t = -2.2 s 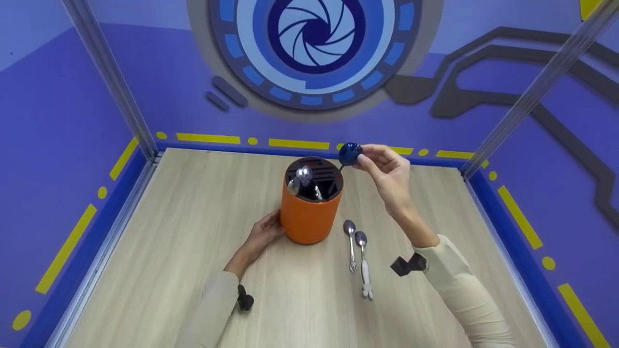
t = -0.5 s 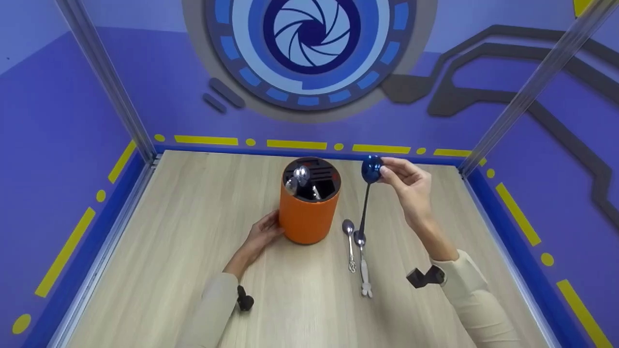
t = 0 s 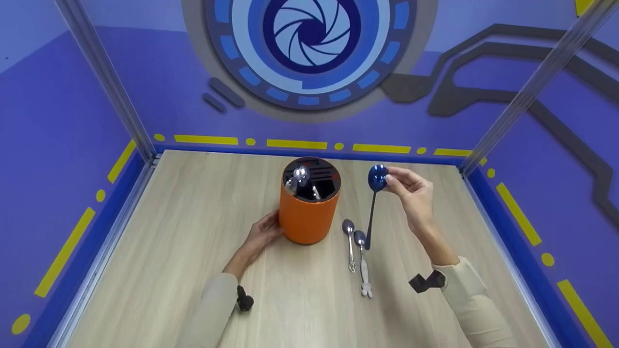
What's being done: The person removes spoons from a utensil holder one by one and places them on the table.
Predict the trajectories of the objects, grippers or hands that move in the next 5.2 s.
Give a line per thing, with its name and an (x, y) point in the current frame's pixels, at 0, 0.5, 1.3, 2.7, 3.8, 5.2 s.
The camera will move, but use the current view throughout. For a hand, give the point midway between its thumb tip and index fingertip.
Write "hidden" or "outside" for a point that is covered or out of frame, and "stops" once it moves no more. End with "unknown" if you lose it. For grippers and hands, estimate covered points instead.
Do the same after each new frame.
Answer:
dark blue metal spoon: (373, 201) (375, 210) (379, 223) (374, 244) (376, 257) (376, 257)
right hand: (389, 178) (390, 186) (388, 202) (379, 222) (381, 226) (355, 193)

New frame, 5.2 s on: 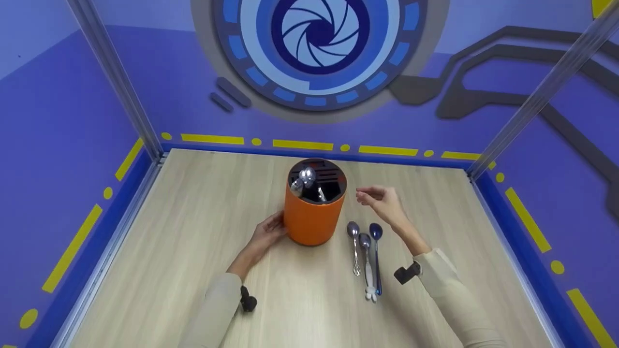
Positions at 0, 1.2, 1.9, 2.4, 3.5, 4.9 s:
small spoon with flat white handle: (309, 174) (309, 174) (309, 173) (315, 174) (328, 175) (337, 174)
right hand: (361, 196) (315, 175) (316, 177) (322, 177) (336, 174) (351, 159)

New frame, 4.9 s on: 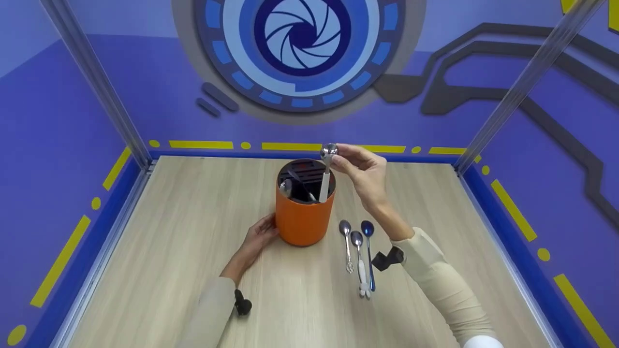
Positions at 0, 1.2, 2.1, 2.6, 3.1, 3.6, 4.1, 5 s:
small spoon with flat white handle: (326, 173) (352, 192) (369, 210) (376, 216) (381, 226) (385, 237) (384, 250) (382, 265)
right hand: (337, 157) (362, 172) (380, 187) (384, 192) (389, 201) (392, 212) (388, 225) (386, 239)

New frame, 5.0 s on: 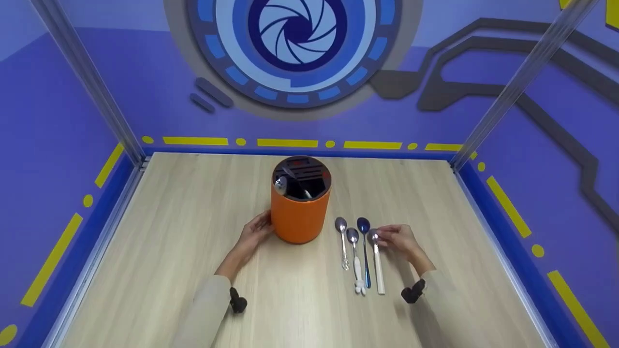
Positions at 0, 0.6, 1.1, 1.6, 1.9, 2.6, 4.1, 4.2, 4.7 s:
right hand: (382, 235) (381, 239) (384, 239) (388, 236) (382, 227) (368, 211) (326, 174) (321, 172) (298, 169)

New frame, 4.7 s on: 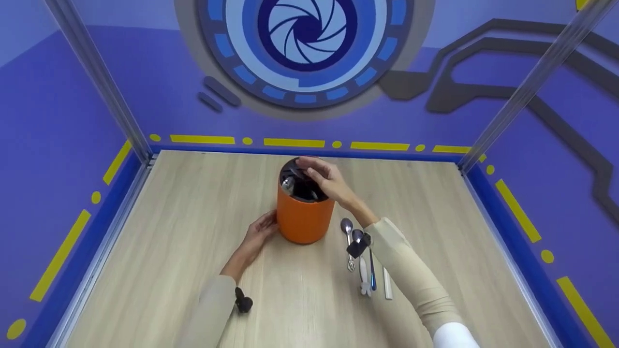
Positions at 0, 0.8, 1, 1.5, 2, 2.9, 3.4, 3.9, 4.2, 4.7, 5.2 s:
spoon with rounded white handle: (300, 179) (294, 174) (296, 174) (300, 177) (308, 178) (322, 176) (325, 173) (332, 169) (341, 175) (349, 182) (355, 189)
right hand: (305, 169) (301, 174) (302, 176) (307, 180) (315, 179) (331, 168) (337, 162) (346, 157) (352, 158) (360, 164) (367, 170)

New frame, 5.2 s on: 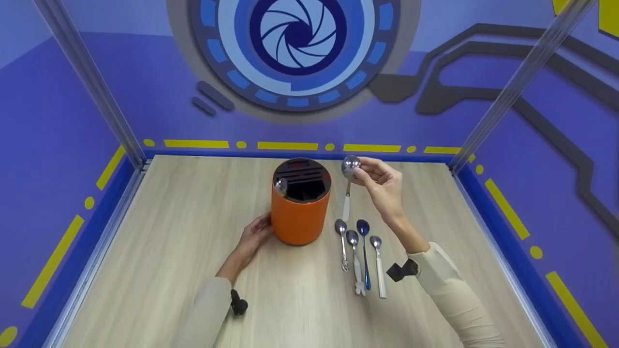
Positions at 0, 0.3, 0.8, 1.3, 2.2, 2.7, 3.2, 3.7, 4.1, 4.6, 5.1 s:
spoon with rounded white handle: (348, 189) (354, 195) (359, 203) (360, 209) (370, 217) (377, 221) (382, 225) (387, 230) (391, 237) (395, 244) (392, 250)
right hand: (358, 170) (364, 175) (368, 183) (369, 189) (378, 195) (384, 197) (391, 200) (396, 206) (399, 212) (401, 220) (399, 226)

